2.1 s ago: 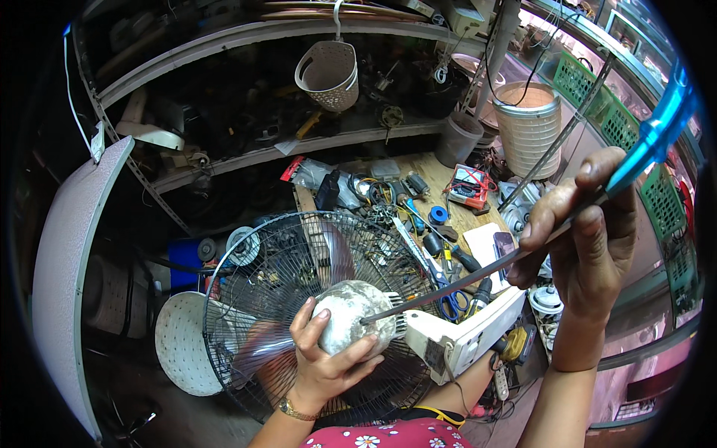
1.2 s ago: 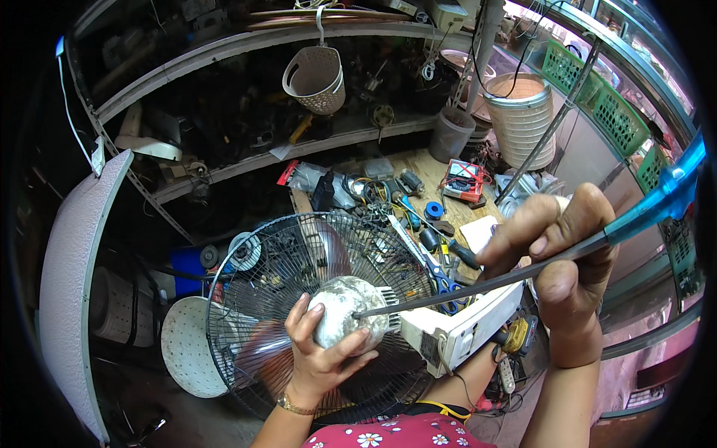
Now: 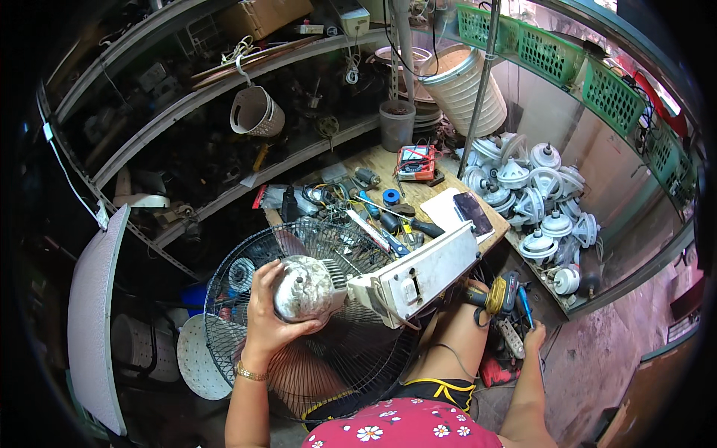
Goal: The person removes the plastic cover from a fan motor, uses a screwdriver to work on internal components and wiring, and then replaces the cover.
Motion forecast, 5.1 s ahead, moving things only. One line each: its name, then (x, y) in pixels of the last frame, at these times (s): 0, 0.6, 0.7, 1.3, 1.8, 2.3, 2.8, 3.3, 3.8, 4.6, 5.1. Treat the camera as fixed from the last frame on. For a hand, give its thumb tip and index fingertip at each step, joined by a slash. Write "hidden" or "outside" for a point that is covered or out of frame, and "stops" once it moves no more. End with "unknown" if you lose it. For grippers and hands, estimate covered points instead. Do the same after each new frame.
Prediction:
long blue-handled screwdriver: (530, 319) hidden hidden hidden hidden (518, 328) stops
white plastic motor cover: (304, 289) (304, 295) (302, 300) (293, 302) (346, 174) (341, 268) (261, 266) (268, 224) (151, 325) (159, 328) (184, 326)
left hand: (322, 323)/(285, 267) (235, 325)/(210, 308) (236, 331)/(209, 314) (242, 336)/(215, 316) (236, 334)/(217, 319) (359, 349)/(245, 266) (258, 350)/(215, 273) (250, 292)/(240, 241) (138, 366)/(145, 323) (157, 350)/(161, 325) (171, 354)/(183, 331)
right hand: (534, 330)/(536, 321) (360, 318)/(322, 243) (342, 320)/(279, 261) (324, 317)/(270, 286) (407, 150)/(381, 120) (398, 235)/(347, 234) (365, 285)/(349, 269) (430, 217)/(360, 203) (460, 192)/(447, 195) (452, 314)/(464, 299) (472, 312)/(479, 297)

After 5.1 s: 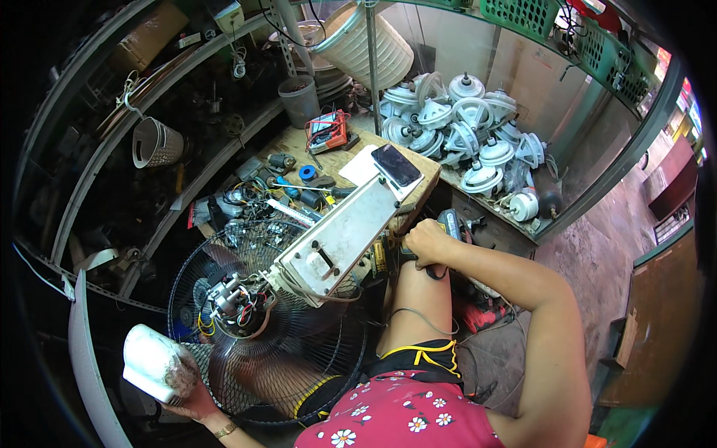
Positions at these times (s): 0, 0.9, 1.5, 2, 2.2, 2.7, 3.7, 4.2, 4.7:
white plastic motor cover: (159, 364) (154, 368) (148, 374) (148, 374) (149, 374) (150, 374) (199, 436) (115, 397) (91, 324)
electric fan with black wire cage: (252, 310) (252, 310) (252, 310) (252, 310) (252, 310) (252, 310) (249, 320) (219, 307) (269, 197)
yellow and black cordless drill: (431, 241) (482, 240) (471, 243) (475, 245) (476, 246) stops
left hand: (157, 394)/(161, 369) (153, 394)/(154, 374) (162, 383)/(168, 363) (176, 377)/(181, 359) (177, 378)/(182, 360) (159, 384)/(161, 362) outside/(202, 425) (125, 425)/(111, 391) (96, 379)/(82, 335)
right hand: (421, 265)/(424, 248) (494, 262)/(503, 247) (480, 236)/(485, 229) (391, 173)/(411, 156) (391, 174)/(412, 157) (390, 129)/(401, 125) (303, 297)/(293, 279) (298, 308)/(282, 288) (373, 254)/(347, 220)

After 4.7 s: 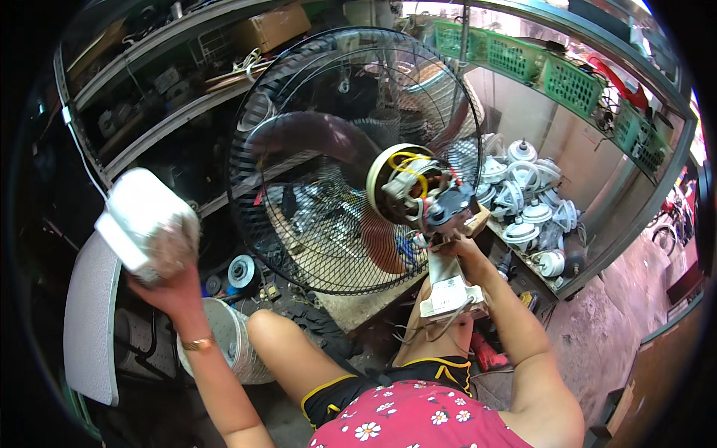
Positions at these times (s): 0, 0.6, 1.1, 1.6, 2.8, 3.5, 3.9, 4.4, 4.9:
white plastic motor cover: (149, 227) (320, 257) (317, 260) (334, 256) stops
electric fan with black wire cage: (381, 179) (462, 151) (475, 147) (483, 154) (407, 190) (404, 189) (447, 187) (450, 187) (446, 193)
grey power cord with plug: hidden hidden hidden hidden (448, 343) (519, 331) (519, 304) (509, 324) (502, 317)
left hand: (122, 279)/(135, 230) (311, 268)/(301, 261) (296, 273)/(284, 270) (403, 275)/(405, 264) (441, 325)/(442, 316) (437, 330)/(435, 321) (472, 314)/(463, 298) (470, 306)/(464, 296) (466, 309)/(464, 297)
right hand: (438, 247)/(421, 220) (487, 249)/(474, 236) (493, 249)/(479, 239) (473, 265)/(471, 246) (454, 339)/(456, 337) (536, 315)/(534, 311) (523, 299)/(525, 300) (513, 324)/(515, 323) (507, 318)/(508, 320)

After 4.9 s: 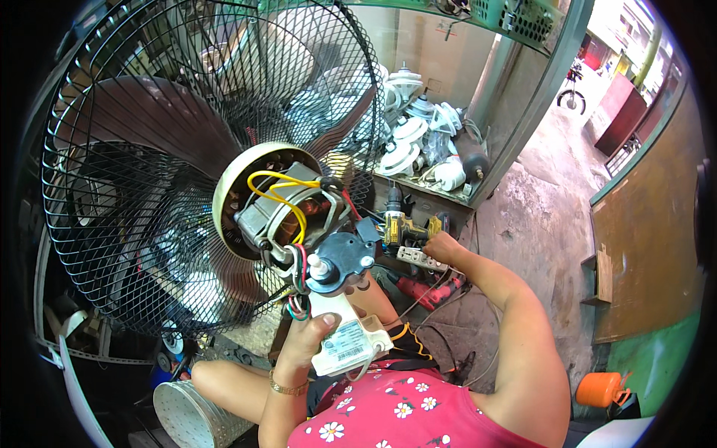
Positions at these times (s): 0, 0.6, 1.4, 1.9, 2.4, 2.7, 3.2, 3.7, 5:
electric fan with black wire cage: (252, 190) (238, 183) (234, 178) (226, 188) (230, 186) (231, 187) (238, 183) (237, 178) (231, 188)
grey power cord with plug: (427, 251) (426, 249) (407, 301) (407, 301) (407, 301) (407, 301) (407, 301) hidden (427, 249)
left hand: (332, 318)/(340, 288) (335, 311)/(343, 284) (339, 305)/(343, 274) (341, 307)/(338, 272) (343, 309)/(341, 276) (344, 311)/(344, 279) (347, 315)/(344, 280) (339, 321)/(328, 281) (349, 314)/(344, 277)
right hand: (430, 253)/(433, 254) (430, 253)/(432, 252) (372, 239)/(366, 231) (344, 256)/(338, 244) (347, 265)/(341, 256) (349, 272)/(348, 260) (325, 298)/(325, 284) (309, 285)/(314, 264) (427, 266)/(434, 249)

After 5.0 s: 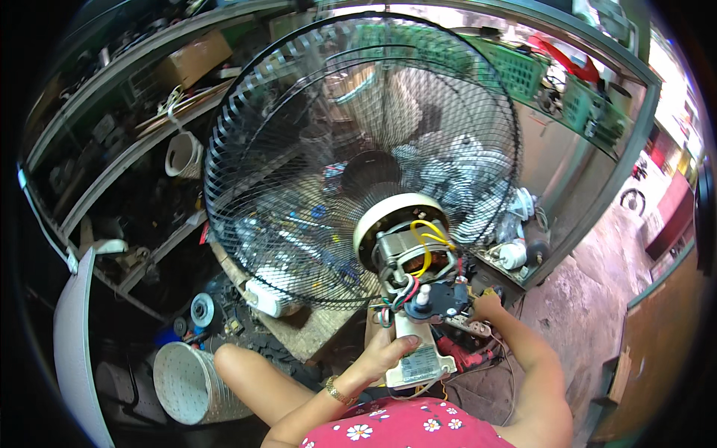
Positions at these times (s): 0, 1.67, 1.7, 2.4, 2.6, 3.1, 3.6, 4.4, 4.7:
white plastic motor cover: (272, 295) (273, 289) (274, 287) (353, 225) (376, 211) (276, 262) (239, 261) (248, 291) (244, 326)
electric fan with black wire cage: (383, 207) (205, 390) (205, 390) (238, 371) (249, 357) (246, 343) (220, 343) stops
left hand: (420, 338)/(422, 309) (300, 407)/(319, 382) (302, 407)/(320, 383) (311, 385)/(349, 371) (310, 371)/(346, 361) (340, 346)/(359, 342) (331, 405)/(337, 386) (275, 370)/(221, 333) (296, 380)/(240, 357)
right hand: (471, 330)/(482, 317) (298, 289)/(314, 282) (295, 284)/(312, 280) (368, 224)/(383, 208) (387, 210)/(400, 186) (320, 269)/(279, 200) (227, 256)/(200, 215) (256, 287)/(218, 247) (256, 321)/(202, 294)

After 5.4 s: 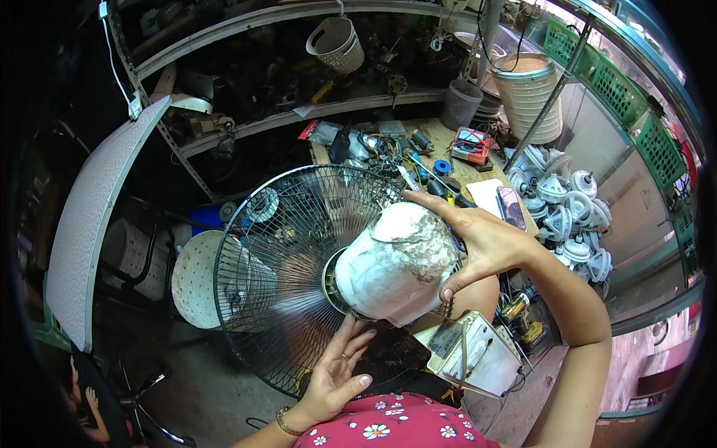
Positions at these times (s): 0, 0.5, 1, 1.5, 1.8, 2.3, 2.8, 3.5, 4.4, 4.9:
white plastic motor cover: (398, 263) (389, 275) (391, 275) (383, 284) (382, 286) (384, 289) (384, 285) (386, 289) (375, 286) (381, 280)
electric fan with black wire cage: (329, 280) (329, 280) (329, 280) (329, 280) (337, 271) (344, 267) (356, 258) (389, 239) (381, 243) (384, 235)
left hand: (371, 377)/(352, 316) (343, 361)/(355, 306) (308, 341)/(358, 307) (343, 342)/(313, 296) (348, 325)/(328, 259) (342, 322)/(330, 259) (365, 322)/(337, 235) (379, 326)/(347, 246) (362, 343)/(335, 239) (369, 335)/(344, 238)
right hand: (443, 297)/(411, 193) (421, 315)/(409, 215) (423, 319)/(418, 219) (416, 332)/(401, 232) (431, 329)/(398, 231) (432, 328)/(406, 239) (425, 329)/(400, 240) (432, 326)/(402, 243) (413, 339)/(399, 248) (419, 326)/(402, 247)

